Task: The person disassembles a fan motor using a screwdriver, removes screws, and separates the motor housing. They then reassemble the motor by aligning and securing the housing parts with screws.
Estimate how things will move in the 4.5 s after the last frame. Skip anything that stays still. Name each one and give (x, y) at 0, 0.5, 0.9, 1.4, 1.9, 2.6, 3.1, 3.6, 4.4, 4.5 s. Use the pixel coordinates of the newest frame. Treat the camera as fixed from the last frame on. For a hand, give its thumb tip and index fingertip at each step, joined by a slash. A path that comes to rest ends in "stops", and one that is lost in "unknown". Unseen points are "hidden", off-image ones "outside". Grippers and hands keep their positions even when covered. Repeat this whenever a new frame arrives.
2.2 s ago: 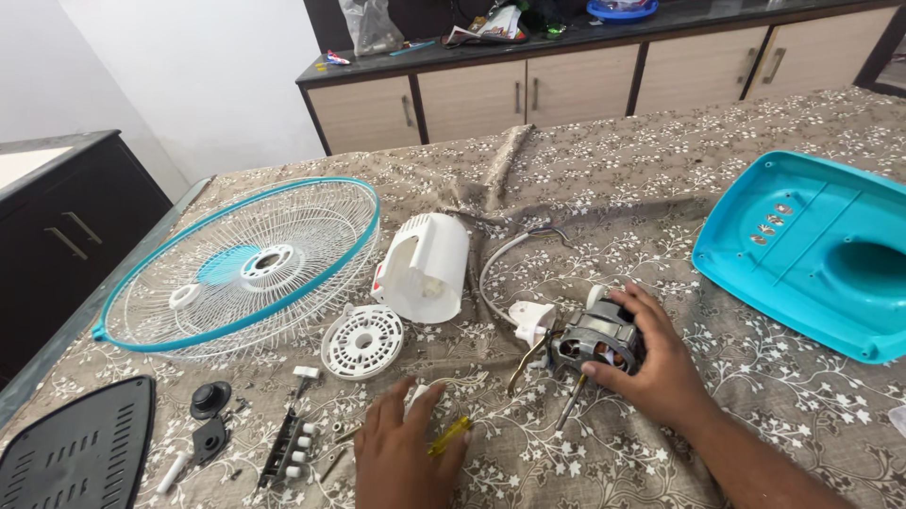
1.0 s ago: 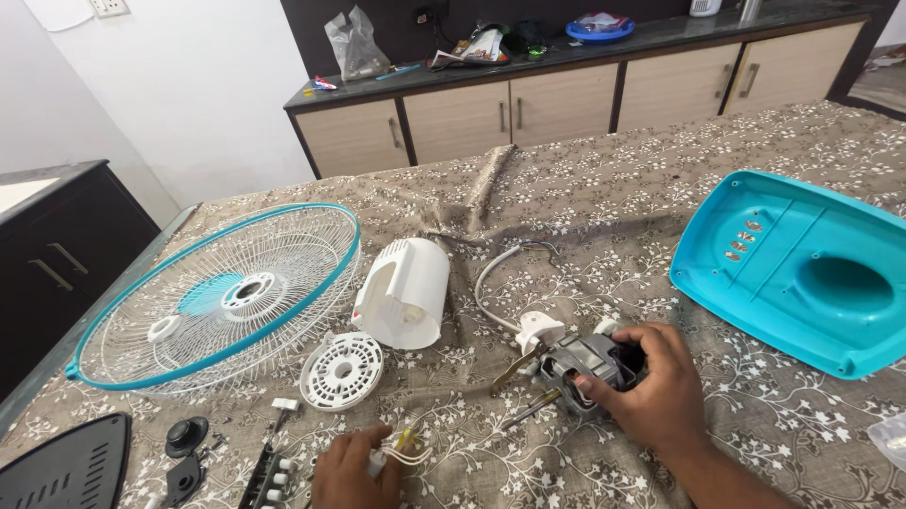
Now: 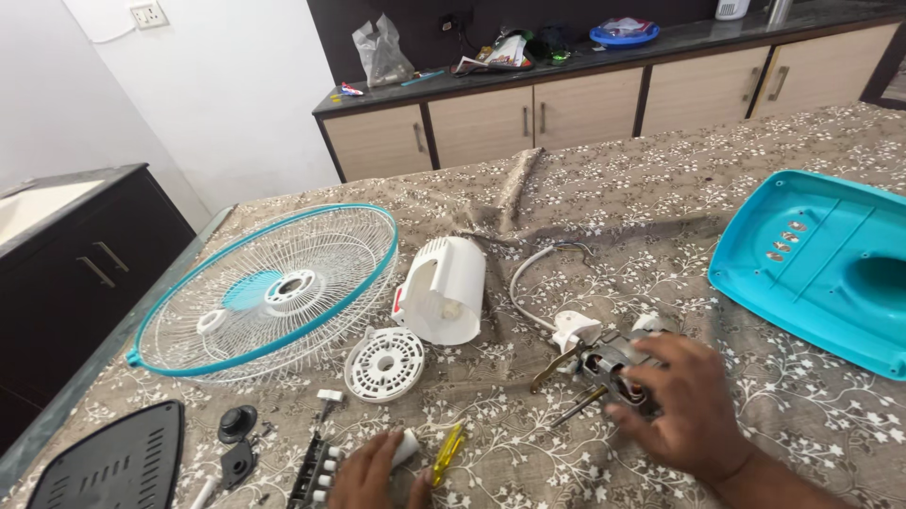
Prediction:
white vented motor cover: (443, 290) (443, 290) (446, 280) (463, 303) (362, 317) (614, 351) (676, 376) (791, 349) (704, 324) (658, 321)
white plastic gear shaft: (463, 393) (463, 393) (463, 393) (463, 393) (463, 393) (463, 393) (463, 393) (467, 391) (461, 365) (465, 369)
left hand: (424, 472)/(395, 432) (461, 383)/(440, 364) (484, 298)/(471, 313) (402, 328)/(433, 308) (350, 357)/(370, 328) (561, 420)/(572, 407) (631, 468)/(625, 452) (471, 408)/(460, 393) (477, 382)/(465, 382) (478, 384)/(473, 385)
right hand: (611, 407)/(630, 367) (606, 388)/(631, 339) (626, 362)/(645, 330) (625, 364)/(645, 334) (622, 377)/(644, 341) (635, 417)/(701, 306) (751, 401)/(727, 312) (883, 342)/(777, 310) (814, 348)/(771, 303) (735, 350)/(746, 290)

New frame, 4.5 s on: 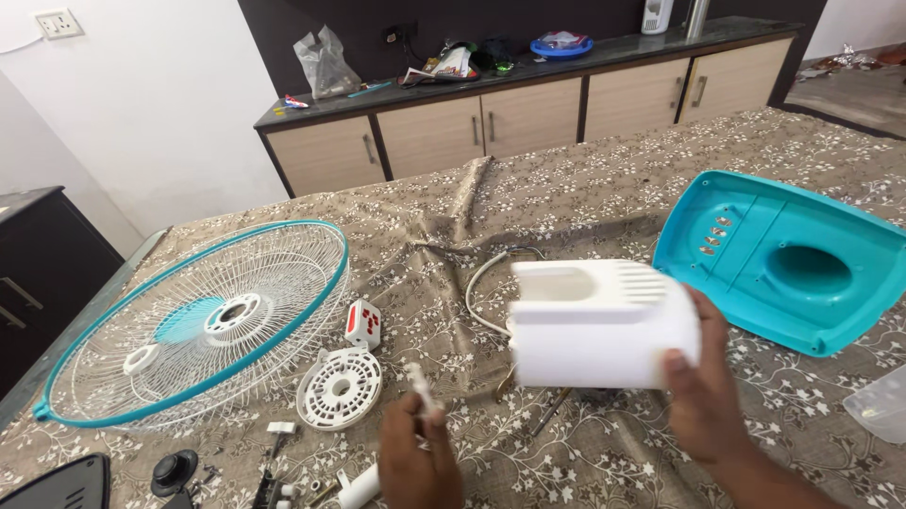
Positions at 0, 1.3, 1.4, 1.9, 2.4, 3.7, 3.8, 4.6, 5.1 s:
metal fan motor with white bracket: (581, 361) (581, 361) (581, 361) (581, 361) (581, 361) (618, 384) (618, 393) (603, 412) (604, 409)
white vented motor cover: (604, 325) (424, 342) stops
white plastic gear shaft: (422, 390) (503, 429) (515, 435) (529, 447) (660, 315) (670, 314) (666, 318) (654, 321) (620, 290)
small cream plastic gear: hidden (479, 428) (492, 436) (517, 449) (637, 302) (609, 306) stops
left hand: (435, 406)/(430, 406) (498, 442)/(474, 418) (515, 454)/(485, 425) (536, 477)/(511, 444) (527, 450)/(507, 422) (602, 413)/(620, 378) (597, 437)/(616, 405) (585, 451)/(596, 435) (586, 457)/(599, 434)
right hand: (675, 349)/(681, 289) (563, 419)/(582, 379) (554, 435)/(569, 389) (555, 463)/(534, 435) (651, 327)/(653, 316) (657, 312)/(654, 312) (655, 314)/(650, 316) (640, 317)/(639, 319) (613, 301)/(615, 275)

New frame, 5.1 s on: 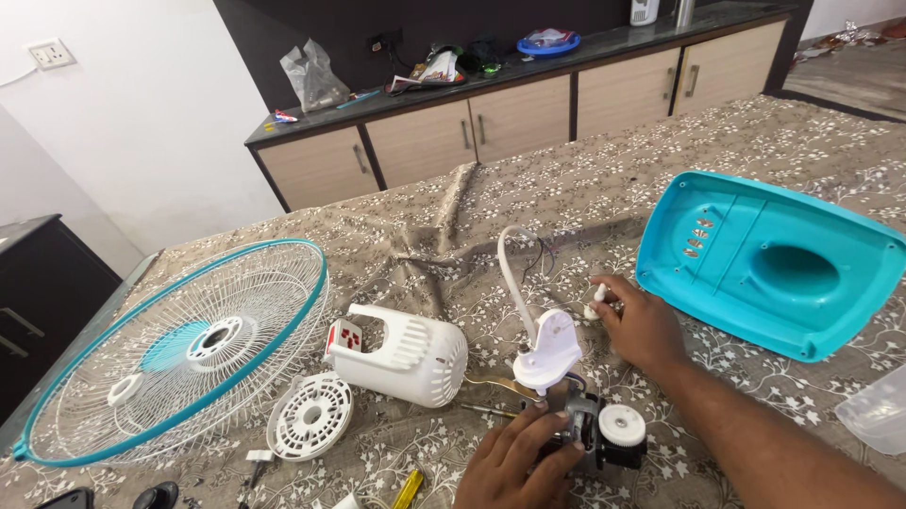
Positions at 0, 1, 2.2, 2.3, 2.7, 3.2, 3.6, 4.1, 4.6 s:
white plastic gear shaft: (599, 297) (627, 321) (634, 383) (635, 383) (637, 385) (639, 383) (637, 394) (625, 399) (619, 398)
small cream plastic gear: (592, 311) (616, 331) (635, 373) (636, 372) (639, 374) (639, 379) (637, 391) (625, 399) (619, 396)
right hand: (594, 307)/(595, 281) (631, 317)/(626, 305) (644, 378)/(623, 344) (644, 380)/(625, 347) (645, 377)/(627, 350) (652, 389)/(639, 351) (643, 407)/(633, 359) (632, 417)/(620, 363) (625, 415)/(615, 365)

